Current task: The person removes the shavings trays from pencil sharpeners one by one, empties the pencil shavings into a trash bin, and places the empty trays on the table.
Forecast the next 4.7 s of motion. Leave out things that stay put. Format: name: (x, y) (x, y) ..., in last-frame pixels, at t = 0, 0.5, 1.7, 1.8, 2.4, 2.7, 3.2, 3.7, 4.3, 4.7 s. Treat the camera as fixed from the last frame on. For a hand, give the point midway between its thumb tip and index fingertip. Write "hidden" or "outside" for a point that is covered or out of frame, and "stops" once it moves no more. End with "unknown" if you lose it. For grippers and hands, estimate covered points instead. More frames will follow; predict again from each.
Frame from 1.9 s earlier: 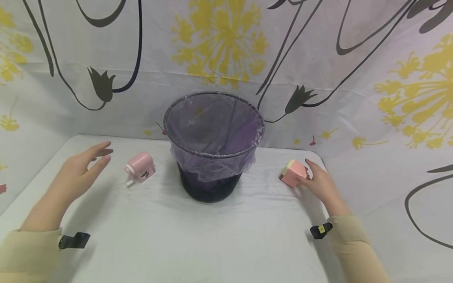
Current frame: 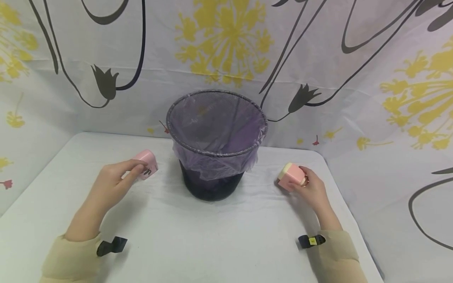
coral and cream pencil sharpener: (292, 178) (289, 177) (273, 194) (271, 195) (257, 201) (252, 204) (245, 207) (243, 208) (242, 211) (243, 212)
clear pink shavings tray: (278, 181) (273, 181) (251, 197) (249, 197) (234, 204) (227, 207) (221, 210) (220, 210) stops
left hand: (146, 165) (152, 167) (187, 189) (192, 190) (218, 200) (222, 201) (225, 204) (227, 208) (229, 215) (228, 216)
right hand: (299, 176) (296, 176) (279, 195) (277, 197) (266, 202) (260, 205) (252, 208) (249, 210) (249, 213) (249, 215)

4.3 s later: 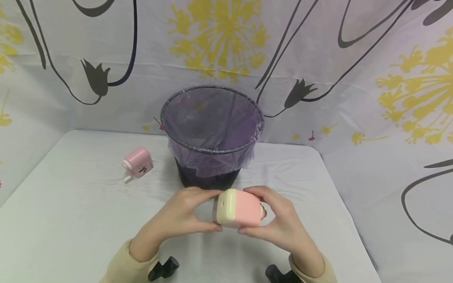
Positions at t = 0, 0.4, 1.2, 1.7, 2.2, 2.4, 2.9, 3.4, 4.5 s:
coral and cream pencil sharpener: (239, 209) (239, 210) (238, 211) (238, 211) (249, 205) (248, 205) (252, 202) (259, 198) (275, 182)
clear pink shavings tray: (216, 211) (215, 212) (215, 212) (214, 212) (215, 204) (214, 204) (214, 202) (211, 199) (202, 194)
left hand: (225, 213) (225, 215) (223, 215) (222, 214) (214, 205) (213, 204) (212, 203) (209, 201) (199, 196)
right hand: (246, 211) (246, 213) (244, 214) (244, 214) (254, 208) (254, 208) (258, 205) (265, 200) (281, 183)

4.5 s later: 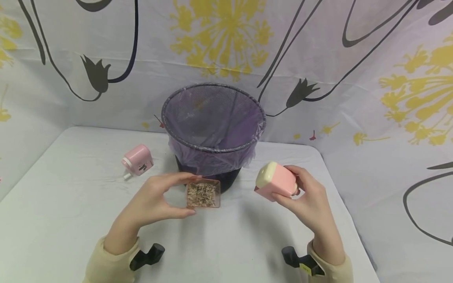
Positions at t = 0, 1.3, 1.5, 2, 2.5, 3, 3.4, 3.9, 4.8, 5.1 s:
clear pink shavings tray: (203, 193) (194, 188) (194, 189) (192, 188) (192, 188) (192, 186) (189, 184) (184, 180) (174, 154) (168, 143)
left hand: (200, 195) (190, 190) (190, 191) (189, 191) (189, 192) (188, 189) (184, 186) (179, 182) (168, 157) (164, 146)
right hand: (282, 183) (285, 181) (284, 181) (282, 184) (280, 187) (279, 186) (278, 183) (283, 163) (281, 128) (275, 123)

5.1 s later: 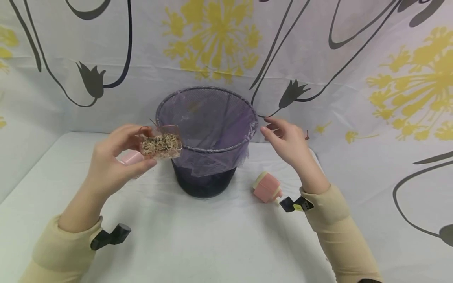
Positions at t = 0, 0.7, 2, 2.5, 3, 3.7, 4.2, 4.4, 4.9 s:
clear pink shavings tray: (161, 143) (160, 123) (178, 94) (181, 96) (184, 98) stops
left hand: (157, 146) (156, 127) (175, 95) (179, 97) (182, 100) (183, 102) stops
right hand: (266, 123) (259, 117) stops

